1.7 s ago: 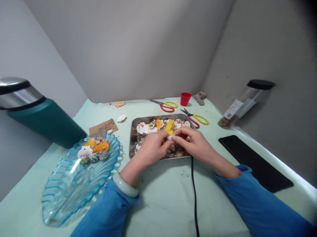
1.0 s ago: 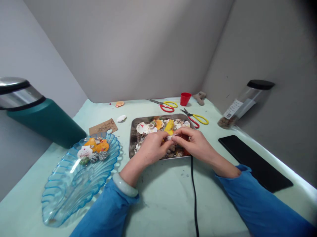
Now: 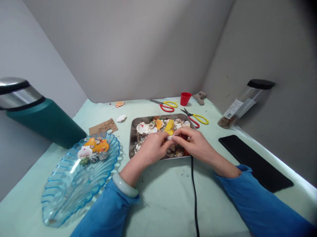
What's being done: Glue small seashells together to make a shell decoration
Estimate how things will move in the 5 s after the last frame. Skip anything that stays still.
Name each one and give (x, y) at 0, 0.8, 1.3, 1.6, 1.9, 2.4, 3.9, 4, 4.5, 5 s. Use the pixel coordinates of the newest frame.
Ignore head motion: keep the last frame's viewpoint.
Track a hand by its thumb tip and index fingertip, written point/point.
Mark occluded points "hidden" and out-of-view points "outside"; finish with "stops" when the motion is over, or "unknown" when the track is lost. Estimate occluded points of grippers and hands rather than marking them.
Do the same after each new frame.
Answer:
small white seashell piece: (169, 138) (170, 138) (169, 138) (170, 138) (171, 137) (170, 139) (174, 142) (175, 142) (174, 143) (170, 140)
left hand: (173, 141)/(172, 142) (173, 140)/(171, 142) (173, 141)/(170, 144) (174, 140)/(170, 144) (171, 139)/(170, 139) (167, 135)/(171, 137) (170, 137)/(170, 143) (170, 138)/(169, 143) (170, 138)/(170, 143) (165, 133)/(167, 138)

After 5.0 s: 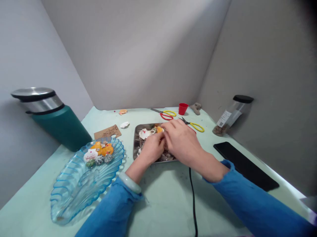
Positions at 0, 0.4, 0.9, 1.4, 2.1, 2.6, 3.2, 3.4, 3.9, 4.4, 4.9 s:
small white seashell piece: (170, 145) (168, 143) (166, 143) (167, 144) (166, 144) (167, 143) (167, 144) (167, 143) (169, 139) (168, 138) (165, 140)
left hand: (165, 138)/(167, 143) (165, 139)/(165, 143) (163, 138)/(164, 142) (165, 137)/(164, 142) (163, 139)/(164, 143) (164, 138)/(165, 141) (165, 139)/(165, 144) (164, 138)/(164, 143) (165, 137)/(162, 138) (167, 137)/(165, 139) (162, 138)/(164, 135)
right hand: (164, 135)/(161, 130) (181, 146)/(177, 140) (168, 139)/(164, 138) (168, 140)/(168, 141) (168, 139)/(168, 142) (168, 138)/(170, 142) (168, 139)/(169, 143) (169, 138)/(169, 141) (172, 136)/(171, 139) (169, 135)/(165, 139) (169, 136)/(165, 133)

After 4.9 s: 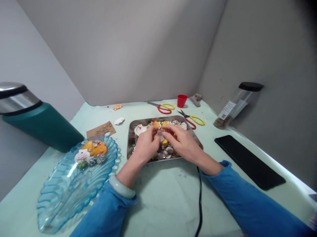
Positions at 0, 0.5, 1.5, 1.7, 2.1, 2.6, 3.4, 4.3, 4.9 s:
small white seashell piece: (161, 136) (167, 141) (166, 143) (166, 143) stops
left hand: (158, 135)/(160, 131) (164, 137)/(166, 135) (164, 136)/(163, 141) (164, 136)/(164, 140) (163, 135)/(163, 140) (163, 135)/(162, 141) (164, 136)/(164, 136) (163, 135)/(162, 139) (164, 135)/(164, 137)
right hand: (165, 133)/(161, 129) (168, 133)/(165, 133) (167, 134)/(166, 137) (168, 133)/(167, 137) (169, 132)/(169, 135) (167, 133)/(166, 136) stops

